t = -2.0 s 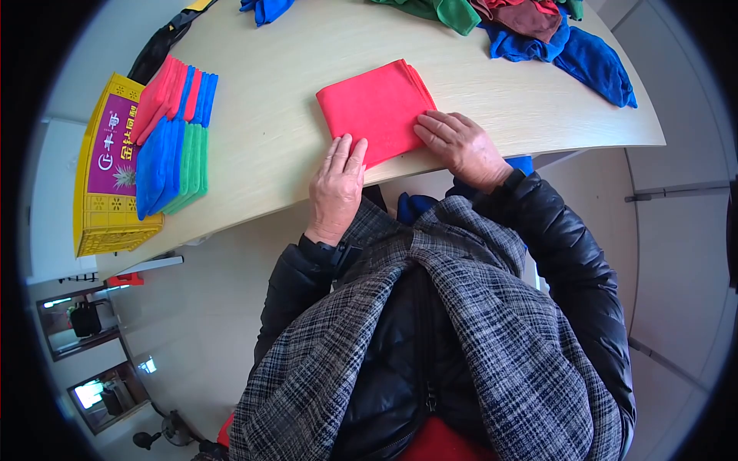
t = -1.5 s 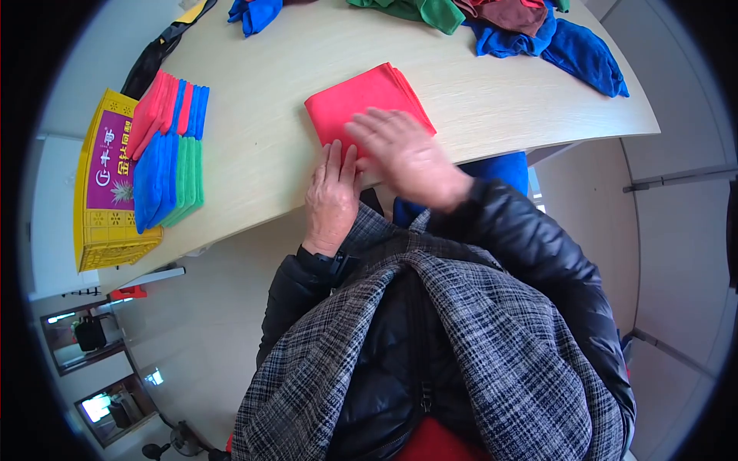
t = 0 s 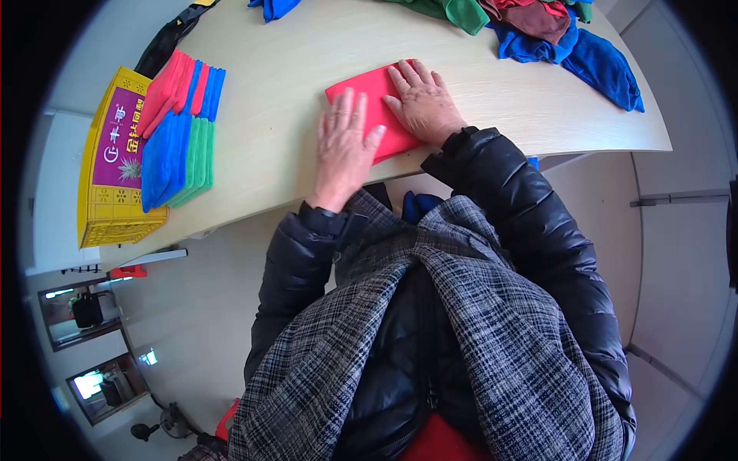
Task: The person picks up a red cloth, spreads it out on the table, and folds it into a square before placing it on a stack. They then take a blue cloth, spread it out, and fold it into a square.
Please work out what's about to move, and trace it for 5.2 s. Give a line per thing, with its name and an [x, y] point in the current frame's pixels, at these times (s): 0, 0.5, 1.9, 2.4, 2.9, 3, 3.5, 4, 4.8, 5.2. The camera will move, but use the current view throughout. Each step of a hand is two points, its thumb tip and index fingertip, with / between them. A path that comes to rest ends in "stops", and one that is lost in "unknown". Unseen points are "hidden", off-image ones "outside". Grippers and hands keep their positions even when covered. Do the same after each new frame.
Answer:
red cloth: [382, 112] [382, 111] [395, 120] [395, 121] [396, 121] [398, 122] [400, 120] [381, 125] [395, 124] [391, 126]
left hand: [383, 127]/[358, 94] [382, 154]/[362, 117] [402, 114]/[389, 81] [387, 111]/[368, 81] [405, 106]/[391, 75] [402, 105]/[387, 74] [386, 133]/[368, 99] [360, 140]/[348, 109] [378, 149]/[351, 113] [397, 172]/[375, 128]
right hand: [387, 97]/[394, 66] [388, 97]/[395, 66] [383, 126]/[390, 88] [404, 105]/[417, 73] [398, 107]/[403, 74] [399, 106]/[404, 76] [408, 104]/[420, 76] [381, 133]/[387, 95] [411, 102]/[419, 71] [387, 119]/[388, 84]

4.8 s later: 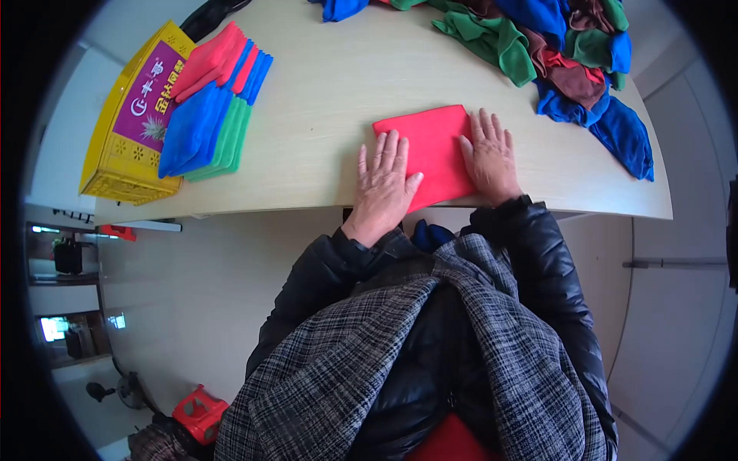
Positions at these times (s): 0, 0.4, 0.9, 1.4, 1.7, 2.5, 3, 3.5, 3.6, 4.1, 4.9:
red cloth: [434, 156] [429, 156] [430, 154] [432, 155] [429, 155] [363, 210] [193, 24] [207, 52] [209, 51] [203, 56] [203, 56]
left hand: [420, 177]/[403, 137] [433, 202]/[422, 157] [415, 205]/[418, 169] [425, 218]/[424, 177] [423, 215]/[422, 176] [332, 212]/[343, 199] [164, 28]/[175, 21] [180, 50]/[190, 51] [183, 55]/[192, 58] unknown
right hand: [458, 140]/[470, 112] [434, 150]/[441, 118] [448, 146]/[455, 116] [428, 150]/[429, 115] [435, 144]/[444, 111] [396, 183]/[398, 146] [432, 176]/[435, 144] [432, 175]/[437, 143] [433, 176]/[439, 144] [447, 181]/[448, 156] [605, 143]/[608, 133]

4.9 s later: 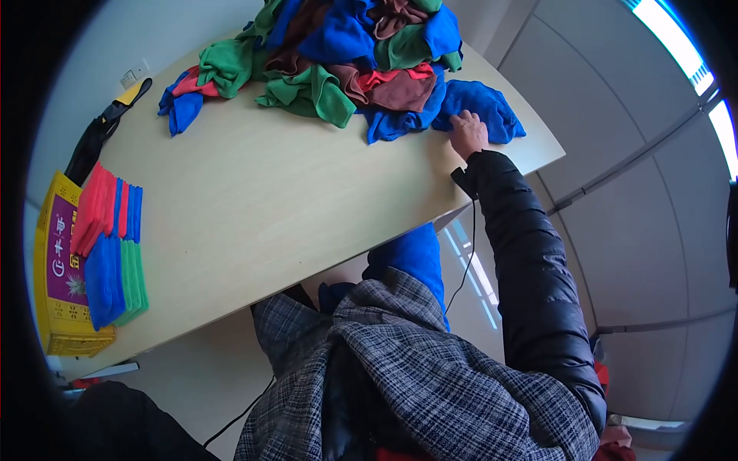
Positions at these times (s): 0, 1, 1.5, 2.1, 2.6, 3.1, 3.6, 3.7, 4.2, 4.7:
blue cloth: [482, 109] [362, 187] [226, 223] [247, 221] [244, 225] [230, 234] [249, 231] [254, 225] [228, 214] [196, 133]
blue cloth: hidden hidden [244, 219] [246, 206] [439, 104] [426, 148] stops
blue cloth: hidden [444, 186] [390, 213] stops
right hand: [452, 132]/[452, 120] [314, 220]/[314, 210] [338, 191]/[334, 169] [287, 216]/[282, 189] [482, 86]/[481, 77] [249, 233]/[249, 218] [224, 183]/[223, 186] [230, 170]/[227, 173] [267, 79]/[261, 74] [274, 97]/[271, 89]

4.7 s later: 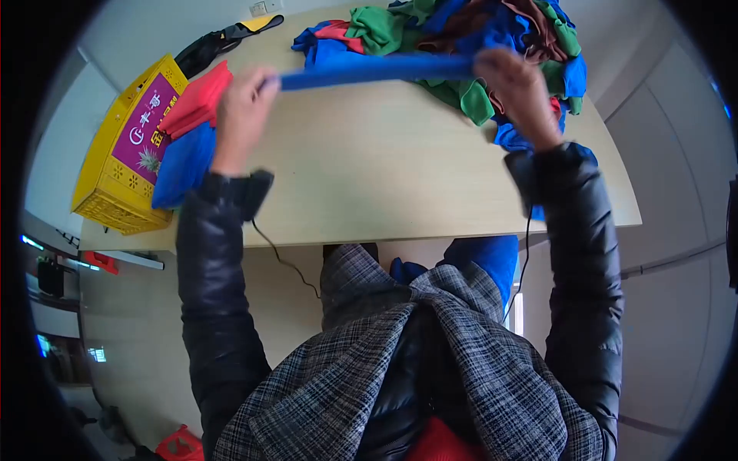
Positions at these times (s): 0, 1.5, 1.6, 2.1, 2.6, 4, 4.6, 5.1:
blue cloth: [376, 69] [355, 169] [358, 170] [373, 179] [374, 177] [357, 170] [366, 173] [365, 169]
left hand: [277, 86]/[273, 81] [331, 204]/[319, 175] [328, 203]/[321, 173] [318, 189]/[310, 159] [335, 218]/[328, 187] [361, 229]/[359, 197] [325, 197]/[324, 167] [334, 244]/[342, 224]
right hand: [474, 73]/[472, 67] [428, 168]/[435, 144] [433, 174]/[442, 151] [450, 215]/[459, 206] [387, 205]/[391, 176] [422, 187]/[423, 159] [438, 224]/[446, 200] [406, 237]/[400, 195]

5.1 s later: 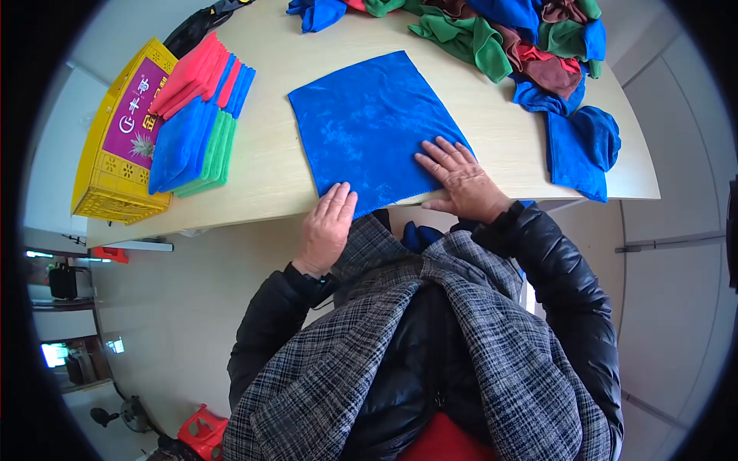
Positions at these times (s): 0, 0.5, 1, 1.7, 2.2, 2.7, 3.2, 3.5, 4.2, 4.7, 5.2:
blue cloth: [376, 129] [369, 141] [361, 128] [361, 125] [372, 135] stops
left hand: [344, 212]/[353, 190] [317, 217]/[321, 204] [299, 119]/[297, 124] [302, 164]/[282, 143] [305, 176]/[292, 157] [316, 176]/[308, 157] [340, 168]/[328, 149] [340, 163]/[326, 144] [344, 153]/[333, 128] [361, 186]/[364, 170] [354, 186]/[354, 176]
right hand: [423, 203]/[415, 157] [466, 173]/[458, 158] [415, 87]/[421, 94] [438, 124]/[438, 108] [453, 138]/[445, 126] [434, 142]/[427, 124] [396, 164]/[402, 132] [410, 143]/[416, 114] [417, 119]/[420, 92] [417, 155]/[416, 127] [426, 168]/[416, 147]

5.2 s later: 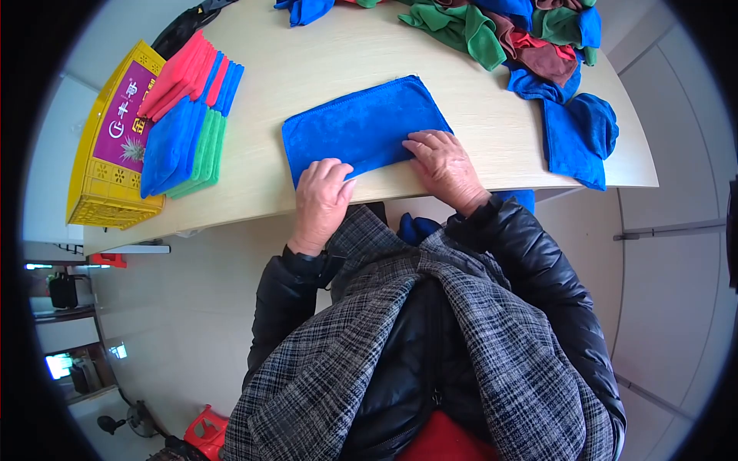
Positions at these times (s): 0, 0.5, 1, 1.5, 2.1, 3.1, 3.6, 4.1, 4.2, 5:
blue cloth: [363, 128] [362, 126] [358, 126] [358, 123] [371, 88] [384, 125] [386, 125] [387, 126] [385, 127] [374, 121]
left hand: [346, 180]/[345, 169] [320, 185]/[321, 174] [306, 178]/[308, 173] [289, 154]/[291, 140] [273, 97]/[269, 82] [359, 193]/[358, 159] [359, 188]/[354, 158] [328, 133]/[322, 130] [327, 131]/[325, 125] [341, 96]/[340, 79]
right hand: [420, 159]/[409, 138] [438, 139]/[432, 133] [437, 134]/[431, 130] [429, 138]/[419, 127] [464, 57]/[465, 44] [417, 179]/[409, 144] [415, 175]/[407, 140] [384, 132]/[392, 103] [382, 128]/[390, 100] [370, 177]/[365, 146]

